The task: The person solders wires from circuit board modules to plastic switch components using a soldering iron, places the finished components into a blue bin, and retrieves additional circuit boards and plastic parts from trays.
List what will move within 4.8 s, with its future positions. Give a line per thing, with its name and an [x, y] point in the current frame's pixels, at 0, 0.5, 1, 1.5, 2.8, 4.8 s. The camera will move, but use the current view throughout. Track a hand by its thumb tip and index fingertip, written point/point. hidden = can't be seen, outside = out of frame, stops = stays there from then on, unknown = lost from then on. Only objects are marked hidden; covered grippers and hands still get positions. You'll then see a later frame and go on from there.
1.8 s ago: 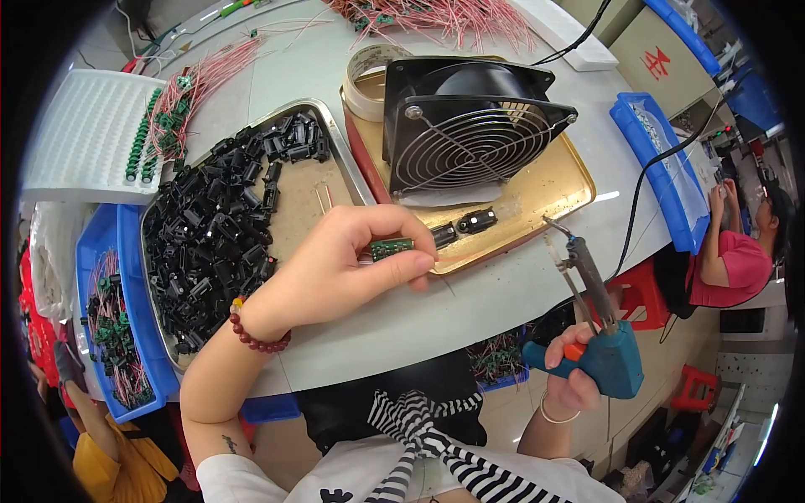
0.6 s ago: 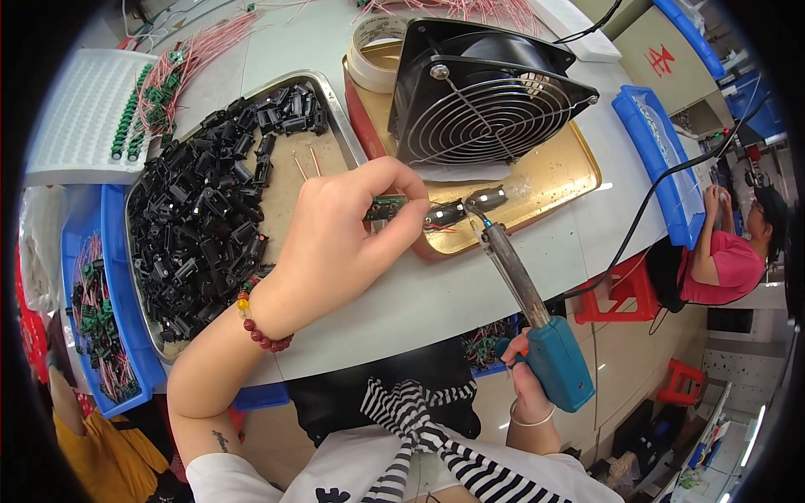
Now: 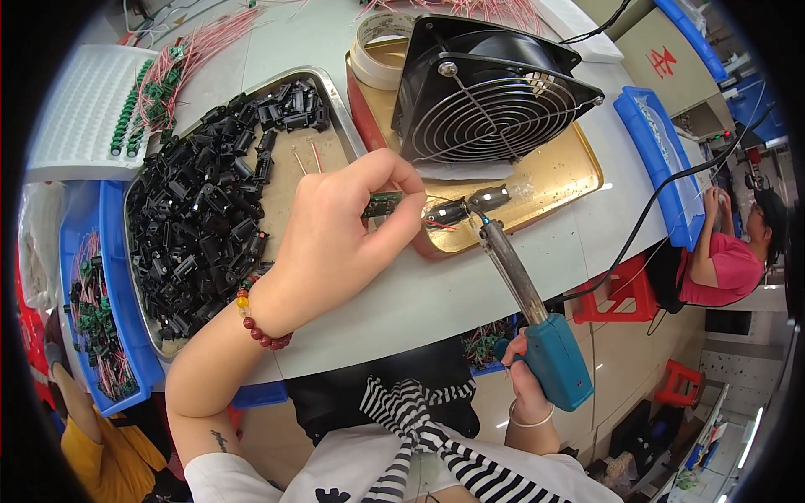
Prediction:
teal soldering gun: [547, 340] [545, 338] [553, 335] [559, 336] [546, 339] [575, 332]
green circuit board with wires: [384, 204] [383, 204] [384, 204] [386, 204] [379, 170] hidden
left hand: [409, 200]/[402, 193] [408, 201]/[401, 194] [406, 201]/[403, 194] [411, 199]/[407, 192] [389, 214]/[387, 206] unknown
right hand: [511, 360]/[515, 344] [513, 362]/[514, 339] [518, 368]/[529, 323] [520, 372]/[534, 324] [516, 360]/[519, 347] [540, 367]/[553, 317]

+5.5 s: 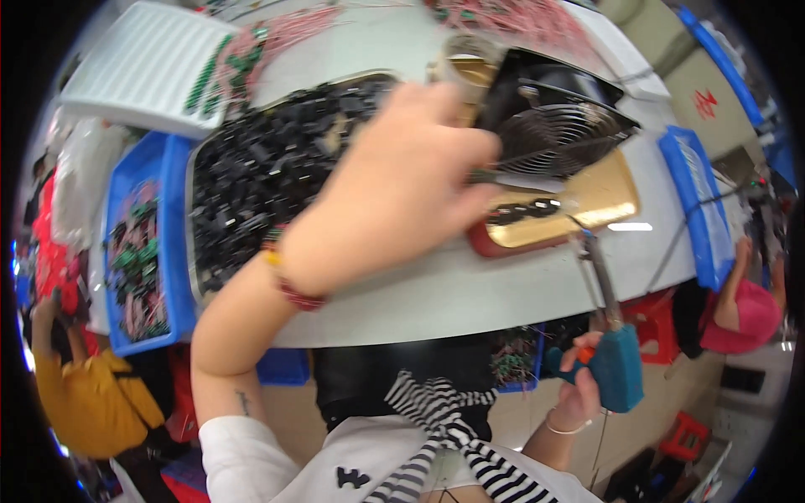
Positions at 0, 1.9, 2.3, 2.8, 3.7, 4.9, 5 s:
teal soldering gun: [615, 345] [620, 333] [619, 329] [624, 340] stops
left hand: [482, 203]/[472, 178] [114, 154]/[115, 150] [152, 238]/[147, 242] [143, 238]/[130, 239] [197, 103]/[203, 94] [194, 70]/[193, 68] [194, 48]/[196, 47]
right hand: [583, 374]/[598, 332] [587, 362]/[600, 322] [586, 357]/[599, 319] [591, 366]/[604, 327] stops

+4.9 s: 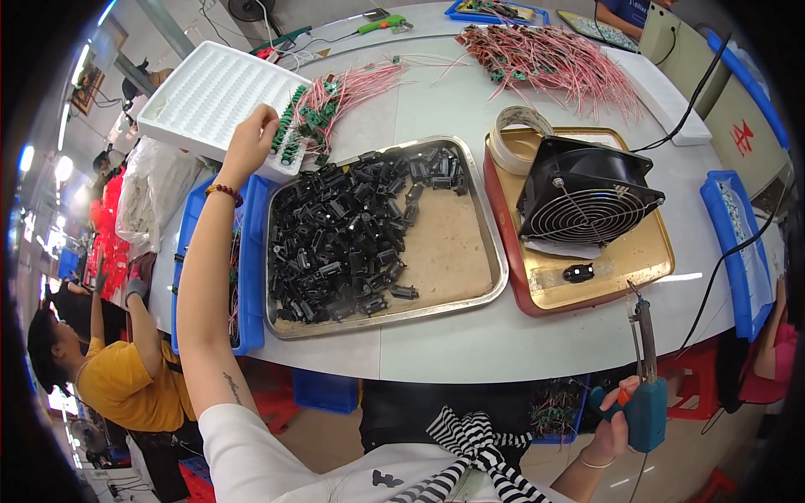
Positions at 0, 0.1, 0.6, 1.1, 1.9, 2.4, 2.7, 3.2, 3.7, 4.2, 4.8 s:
green circuit board with wires: hidden hidden hidden hidden [465, 303] [480, 296] [489, 274] [517, 317] [532, 276] stops
left hand: [274, 121]/[274, 119] [275, 103]/[276, 101] [287, 86]/[287, 83] [260, 33]/[259, 28] [442, 353]/[466, 299] [486, 286]/[486, 259] [483, 286]/[470, 273] [523, 338]/[506, 326] [552, 299]/[545, 301] [552, 292]/[550, 287] [549, 289]/[543, 285]

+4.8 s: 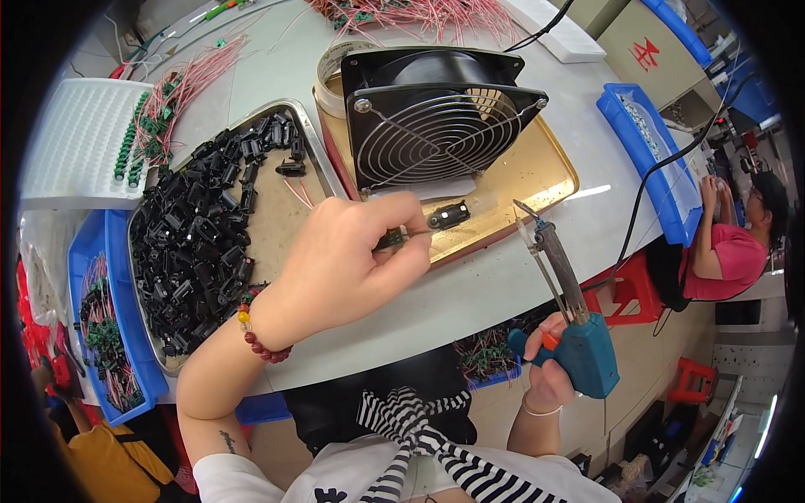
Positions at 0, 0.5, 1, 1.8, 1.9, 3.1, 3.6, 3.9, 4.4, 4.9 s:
teal soldering gun: [580, 333] [560, 330] [550, 331] [549, 330] [549, 331] [564, 330] [560, 335] [562, 333] [561, 334] [549, 335]
green circuit board with wires: [390, 238] hidden hidden hidden hidden hidden hidden hidden [389, 187] [391, 187]
left hand: [412, 248]/[405, 244] [418, 215]/[419, 206] [422, 214]/[421, 210] [417, 216]/[426, 204] [417, 216]/[426, 205] [421, 218]/[426, 209] [397, 237]/[412, 216] [404, 242]/[415, 219] [402, 228]/[398, 229] [400, 226]/[399, 223]
right hand: [547, 364]/[557, 319] [527, 357]/[536, 318] [517, 356]/[526, 328] [516, 353]/[521, 332] [515, 354]/[520, 331] [531, 360]/[539, 316] [528, 367]/[536, 321] [530, 365]/[539, 321] [531, 360]/[539, 327] [516, 351]/[522, 341]

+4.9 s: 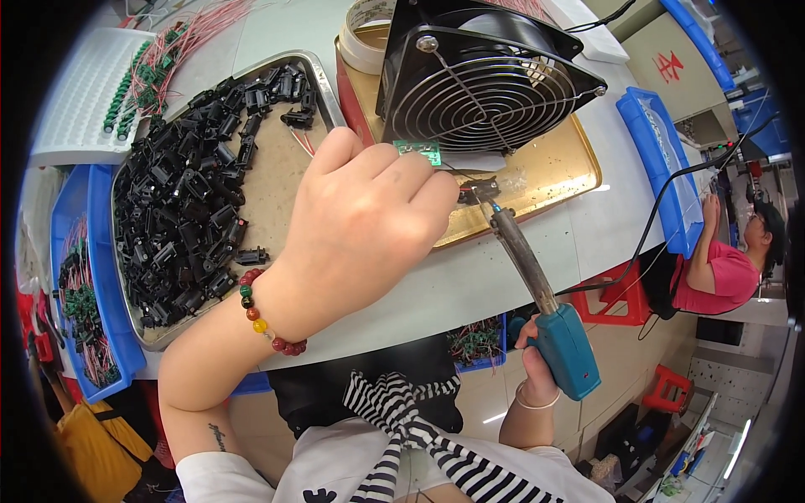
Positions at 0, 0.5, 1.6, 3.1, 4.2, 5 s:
teal soldering gun: [557, 328] [558, 328] [573, 329] [602, 327] [597, 321] [608, 341]
black plastic switch: [478, 191] [478, 191] [478, 191] [130, 228] hidden hidden
green circuit board with wires: [419, 152] [419, 153] [423, 152] [151, 317] hidden hidden
left hand: [423, 196]/[424, 192] [423, 196]/[424, 192] [420, 199]/[429, 191] [46, 212]/[70, 179] [63, 255]/[60, 259] [137, 119]/[134, 118]
right hand: [524, 342]/[528, 332] [526, 342]/[534, 325] [535, 351]/[542, 318] [572, 353]/[583, 308] [561, 350]/[575, 303] [569, 363]/[588, 315]

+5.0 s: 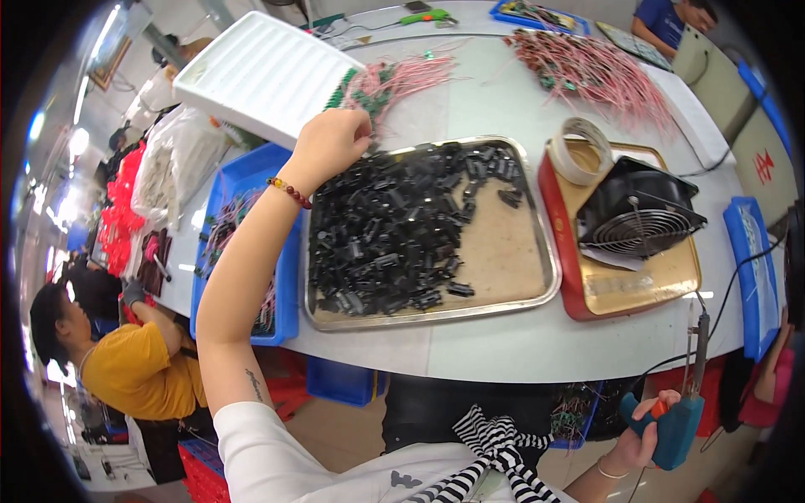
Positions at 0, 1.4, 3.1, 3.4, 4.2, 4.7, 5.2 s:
teal soldering gun: [682, 412] [676, 415] [652, 406] [651, 410] [673, 418] [674, 411] [663, 411]
black plastic switch: [509, 197] [587, 280] [557, 274] [557, 274] hidden hidden hidden
black plastic switch: hidden hidden [520, 247] [515, 263] [632, 281] stops
left hand: [372, 139]/[366, 135] [581, 286]/[585, 271] [517, 255]/[521, 239] [508, 273]/[511, 259] [618, 289]/[621, 280] [622, 285]/[623, 282] [618, 299]/[629, 287]
right hand: [651, 426]/[673, 392] [648, 427]/[668, 397] [633, 415]/[645, 392] [632, 418]/[644, 393] [643, 428]/[663, 401] [644, 423]/[664, 394] [641, 423]/[650, 397]

